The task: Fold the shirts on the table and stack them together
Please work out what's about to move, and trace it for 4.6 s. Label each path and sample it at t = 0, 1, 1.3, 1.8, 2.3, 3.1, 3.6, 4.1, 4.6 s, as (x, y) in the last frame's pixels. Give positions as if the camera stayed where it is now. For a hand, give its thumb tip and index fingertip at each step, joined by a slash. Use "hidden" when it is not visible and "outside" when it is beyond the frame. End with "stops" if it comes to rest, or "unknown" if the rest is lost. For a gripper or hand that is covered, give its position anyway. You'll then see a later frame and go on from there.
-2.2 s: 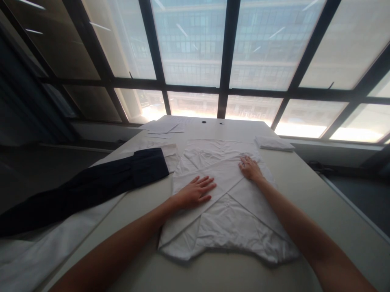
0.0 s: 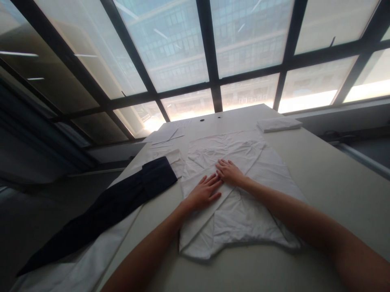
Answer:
white long-sleeved shirt: (233, 188) (233, 188) (233, 188) (233, 188) (233, 188) (233, 188) (233, 188) (239, 191) (255, 200)
right hand: (217, 171)/(215, 165) (224, 165)/(226, 157) (224, 165)/(226, 157) (220, 171)/(216, 163) (231, 160)/(233, 153) (238, 154)/(242, 147) (239, 154)/(242, 148) (239, 161)/(237, 155) (234, 181)/(241, 169)

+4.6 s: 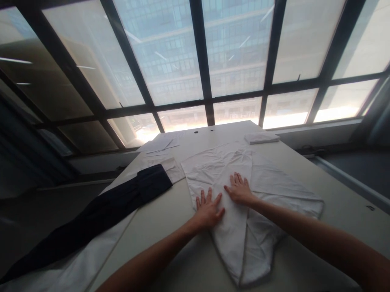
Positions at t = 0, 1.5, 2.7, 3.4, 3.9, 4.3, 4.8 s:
white long-sleeved shirt: (241, 199) (251, 184) (246, 180) (244, 178) (244, 177) (245, 178) (246, 174)
left hand: (225, 210)/(221, 194) (228, 192)/(231, 184) (199, 220)/(206, 201) (191, 210)/(200, 205) (193, 206)/(198, 206) (193, 204)/(198, 202) (192, 195)/(195, 196)
right hand: (224, 186)/(231, 175) (260, 180)/(252, 171) (247, 178)/(241, 169) (248, 177)/(243, 169) (271, 193)/(264, 176) (320, 214)/(307, 200) (330, 205)/(316, 199)

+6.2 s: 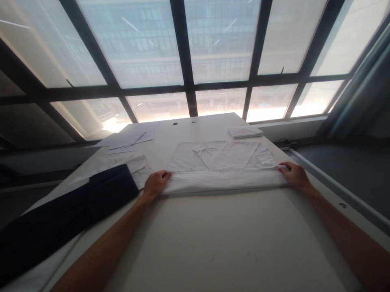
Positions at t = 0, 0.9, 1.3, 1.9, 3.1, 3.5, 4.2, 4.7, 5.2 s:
white long-sleeved shirt: (223, 166) (223, 166) (224, 167) (221, 167) (220, 166) (220, 166) (220, 167) (220, 170) (222, 179)
left hand: (171, 172)/(168, 178) (205, 198)/(206, 181) (204, 196)/(197, 180) (238, 184)/(239, 173) (238, 186)/(238, 175) (209, 184)/(208, 173) (178, 187)/(182, 176) (190, 213)/(194, 191) (189, 234)/(195, 206)
right hand: (280, 168)/(279, 165) (279, 170)/(279, 167) (280, 170)/(279, 166) (279, 169)/(280, 161) (272, 169)/(276, 161) (272, 170)/(276, 162) (267, 170)/(264, 162) (256, 181)/(251, 171) (265, 193)/(257, 181)

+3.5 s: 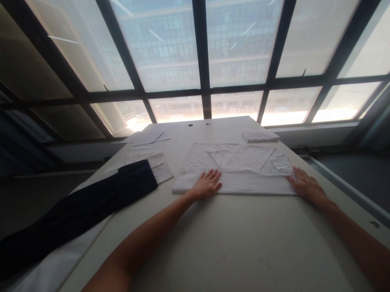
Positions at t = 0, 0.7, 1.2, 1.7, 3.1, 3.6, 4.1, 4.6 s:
white long-sleeved shirt: (235, 168) (234, 168) (233, 171) (236, 180) (237, 184) stops
left hand: (221, 184)/(221, 173) (192, 184)/(196, 174) (202, 209)/(207, 190) (202, 228)/(208, 203) (236, 204)/(239, 188) (237, 205)/(239, 188) unknown
right hand: (289, 176)/(293, 168) (283, 175)/(280, 167) (270, 186)/(265, 175) (280, 199)/(271, 186) (276, 185)/(274, 173) (276, 185)/(274, 174) (277, 184)/(274, 173) (274, 189)/(270, 178)

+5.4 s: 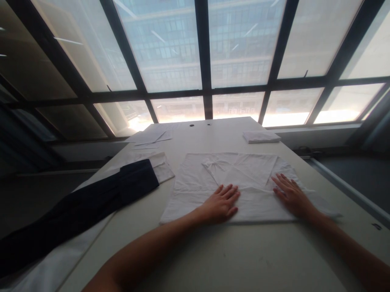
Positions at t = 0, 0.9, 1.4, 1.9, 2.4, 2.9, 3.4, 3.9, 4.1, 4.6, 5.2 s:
white long-sleeved shirt: (238, 186) (238, 186) (234, 185) (234, 182) (235, 188) (234, 193) (234, 194) (233, 193) (234, 194) stops
left hand: (238, 210)/(241, 193) (201, 158)/(201, 152) (196, 153)/(192, 153) (190, 151)/(189, 150) (183, 154)/(185, 154) (181, 182)/(185, 180) (178, 188)/(186, 188) (176, 189)/(183, 189) (184, 193)/(189, 188) (218, 178)/(217, 168) (180, 168)/(184, 163)
right hand: (276, 189)/(271, 179) (275, 164)/(272, 156) (267, 156)/(265, 153) (268, 154)/(269, 154) (279, 159)/(277, 159) (284, 174)/(281, 174) (287, 179)/(283, 179) stops

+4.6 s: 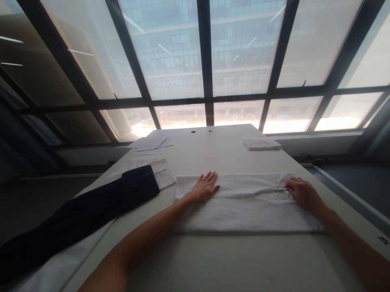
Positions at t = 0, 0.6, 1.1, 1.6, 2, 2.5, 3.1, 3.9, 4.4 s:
left hand: (219, 186)/(217, 175) (181, 174)/(186, 169) (181, 181)/(184, 174) (231, 184)/(233, 178) (251, 190)/(254, 181) (257, 198)/(257, 186) (256, 200)/(262, 189) unknown
right hand: (291, 189)/(287, 190) (291, 189)/(287, 189) (292, 187)/(288, 187) (279, 177)/(272, 171) (255, 176)/(258, 169) (293, 177)/(296, 174) (259, 180)/(257, 173) unknown

